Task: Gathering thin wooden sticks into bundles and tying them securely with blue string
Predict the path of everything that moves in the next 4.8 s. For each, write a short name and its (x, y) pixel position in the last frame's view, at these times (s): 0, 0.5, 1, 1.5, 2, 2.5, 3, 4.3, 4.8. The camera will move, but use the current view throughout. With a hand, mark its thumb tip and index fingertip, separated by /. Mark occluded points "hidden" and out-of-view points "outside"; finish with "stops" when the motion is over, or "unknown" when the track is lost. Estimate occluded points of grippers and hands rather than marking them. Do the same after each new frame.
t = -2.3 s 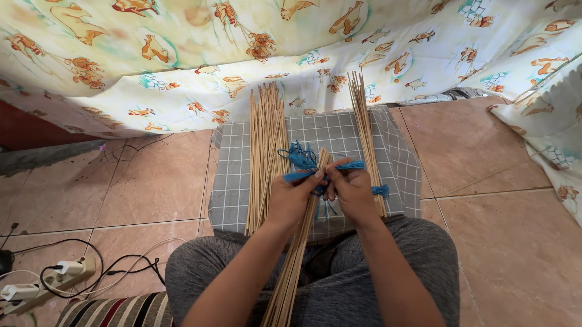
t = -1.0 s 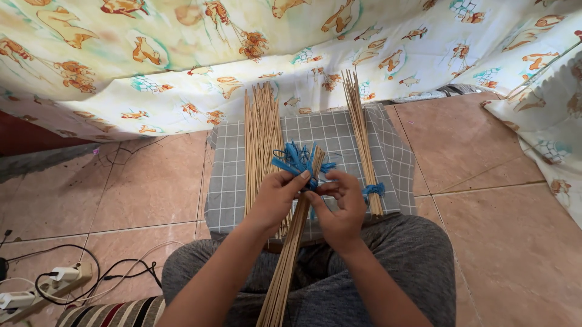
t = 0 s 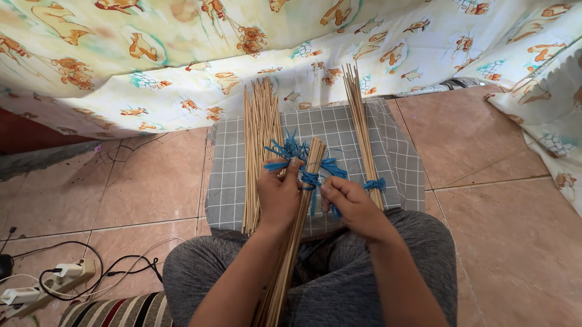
stick bundle tied with blue string: (294, 234) (290, 238) (286, 241) (300, 244) (401, 156) (354, 143) (351, 138) (357, 141) (357, 141)
loose blue strings: (293, 150) (293, 150) (293, 150) (293, 150) (293, 150) (293, 150) (293, 150) (318, 156) (322, 157)
left hand: (292, 160)/(298, 169) (286, 162)/(296, 168) (284, 166)/(297, 173) (275, 178)/(294, 158) (191, 174)/(199, 169) (250, 181)/(245, 180) (272, 188)/(255, 180) (270, 174)/(255, 174) (261, 168)/(251, 173)
right hand: (324, 184)/(323, 206) (325, 189)/(330, 212) (353, 187)/(339, 175) (329, 181)/(323, 179) (432, 230)/(443, 223) (356, 180)/(372, 180) (343, 182)/(351, 164) (296, 191)/(309, 171) (302, 188)/(307, 171)

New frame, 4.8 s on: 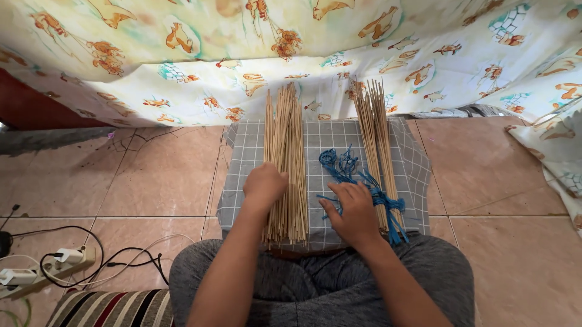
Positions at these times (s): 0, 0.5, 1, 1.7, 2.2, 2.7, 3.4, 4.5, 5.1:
untied bunch of wooden sticks: hidden hidden (275, 165) (275, 163) (274, 163) (268, 168) (276, 165) (193, 106) (216, 104)
left hand: (282, 175)/(271, 179) (278, 178)/(269, 175) (283, 182)/(269, 175) (282, 175)/(272, 178) (278, 173)/(276, 173) (275, 179)/(273, 175) (287, 180)/(286, 189) (233, 155)/(233, 168) (244, 156)/(248, 168)
right hand: (322, 200)/(328, 183) (323, 200)/(328, 186) (323, 202)/(327, 187) (324, 201)/(327, 187) (323, 201)/(326, 188) (324, 202)/(326, 189) (323, 203)/(324, 190) (320, 210)/(321, 196) (326, 200)/(330, 188)

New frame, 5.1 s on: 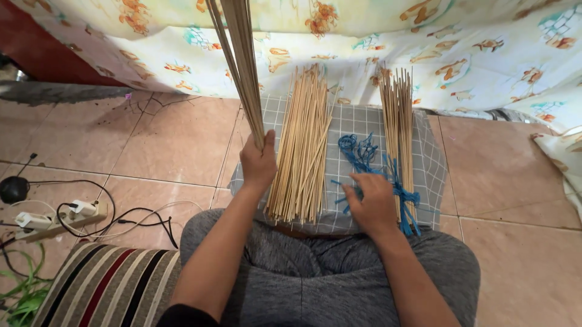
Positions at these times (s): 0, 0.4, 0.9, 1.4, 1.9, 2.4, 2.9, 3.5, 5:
untied bunch of wooden sticks: (246, 73) (358, 101) (475, 116) (413, 99) (414, 98) (380, 173) (377, 169) (376, 166) (378, 94)
few thin wooden sticks: hidden hidden hidden hidden hidden hidden (290, 146) (284, 124) (290, 179)
left hand: (268, 131)/(269, 144) (347, 183)/(334, 199) (332, 188)/(321, 160) (306, 164)/(304, 161) (289, 167)/(281, 162) (285, 171)/(278, 172) (280, 170)/(279, 172) (277, 159)/(282, 156) (296, 175)/(309, 170)
right hand: (344, 187)/(350, 175) (348, 182)/(376, 142) (377, 132)/(376, 135) (354, 128)/(356, 133) (350, 132)/(347, 141) (363, 197)/(350, 203) (358, 195)/(345, 201) (355, 196)/(343, 202) (399, 169)/(402, 166)

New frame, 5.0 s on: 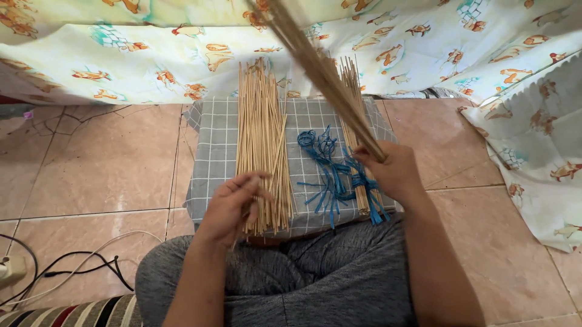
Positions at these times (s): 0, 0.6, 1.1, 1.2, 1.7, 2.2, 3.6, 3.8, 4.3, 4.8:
untied bunch of wooden sticks: (326, 84) (354, 113) (349, 109) (345, 105) (430, 126) (444, 135) (393, 95) (400, 88) (339, 72) (361, 69)
few thin wooden sticks: (248, 186) (281, 104) (294, 104) (298, 104) (277, 95) (307, 96) hidden hidden hidden hidden
left hand: (254, 180)/(267, 172) (284, 153)/(298, 143) (297, 154)/(300, 131) (301, 154)/(305, 133) (294, 143)/(299, 146) (313, 144)/(322, 158) (345, 216)/(328, 223) (326, 158)/(326, 167) (322, 154)/(318, 153) (336, 162)/(330, 168)
right hand: (356, 157)/(358, 153) (308, 175)/(311, 170) (304, 172)/(308, 168) (305, 173)/(308, 170) (345, 158)/(343, 157) (361, 158)/(353, 162) (316, 161)/(317, 148) (307, 130)/(308, 142) (297, 118)/(298, 128) (309, 101)/(318, 99)

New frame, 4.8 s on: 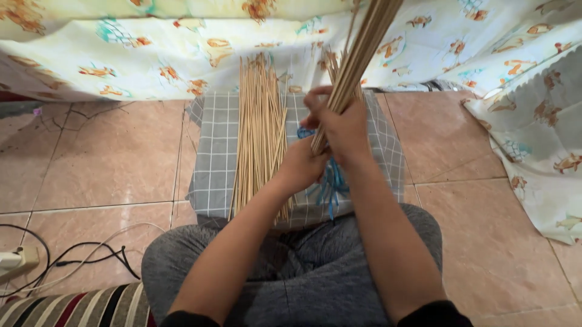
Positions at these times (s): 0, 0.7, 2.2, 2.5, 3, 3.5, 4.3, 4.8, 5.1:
untied bunch of wooden sticks: (355, 64) (373, 75) (352, 70) (349, 72) (355, 67) (347, 77) (254, 113) (224, 115) (222, 114)
left hand: (333, 155)/(328, 162) (319, 150)/(314, 153) (325, 146)/(323, 147) (323, 143)/(322, 143) (329, 142)/(323, 150) (339, 158)/(322, 176) (282, 146)/(292, 173) (266, 142)/(279, 165) (267, 144)/(281, 167)
right hand: (305, 95)/(314, 93) (302, 103)/(304, 119) (304, 93)/(310, 84) (304, 93)/(309, 90) (315, 78)/(316, 88) (317, 79)/(311, 76) (305, 189)/(299, 182) (295, 199)/(294, 196) (301, 196)/(295, 195)

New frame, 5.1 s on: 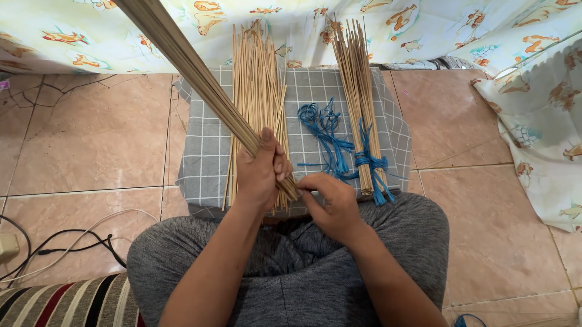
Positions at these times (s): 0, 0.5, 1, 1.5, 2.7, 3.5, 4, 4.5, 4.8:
untied bunch of wooden sticks: (209, 91) (200, 92) (203, 87) (200, 90) (200, 98) (208, 97) (199, 96) (186, 101) (217, 101)
left hand: (263, 128)/(279, 154) (253, 128)/(275, 151) (270, 135)/(285, 158) (268, 137)/(284, 159) (258, 131)/(278, 153) (273, 139)/(290, 162) (266, 135)/(283, 158) (259, 138)/(280, 159) (288, 146)/(301, 169)
right hand: (301, 187)/(295, 186) (302, 186)/(295, 186) (299, 186)/(295, 184) (299, 182)/(297, 181) (303, 188)/(298, 188) (299, 184)/(297, 181) (304, 187)/(300, 187) (353, 157)/(312, 158) (360, 159)/(310, 160)

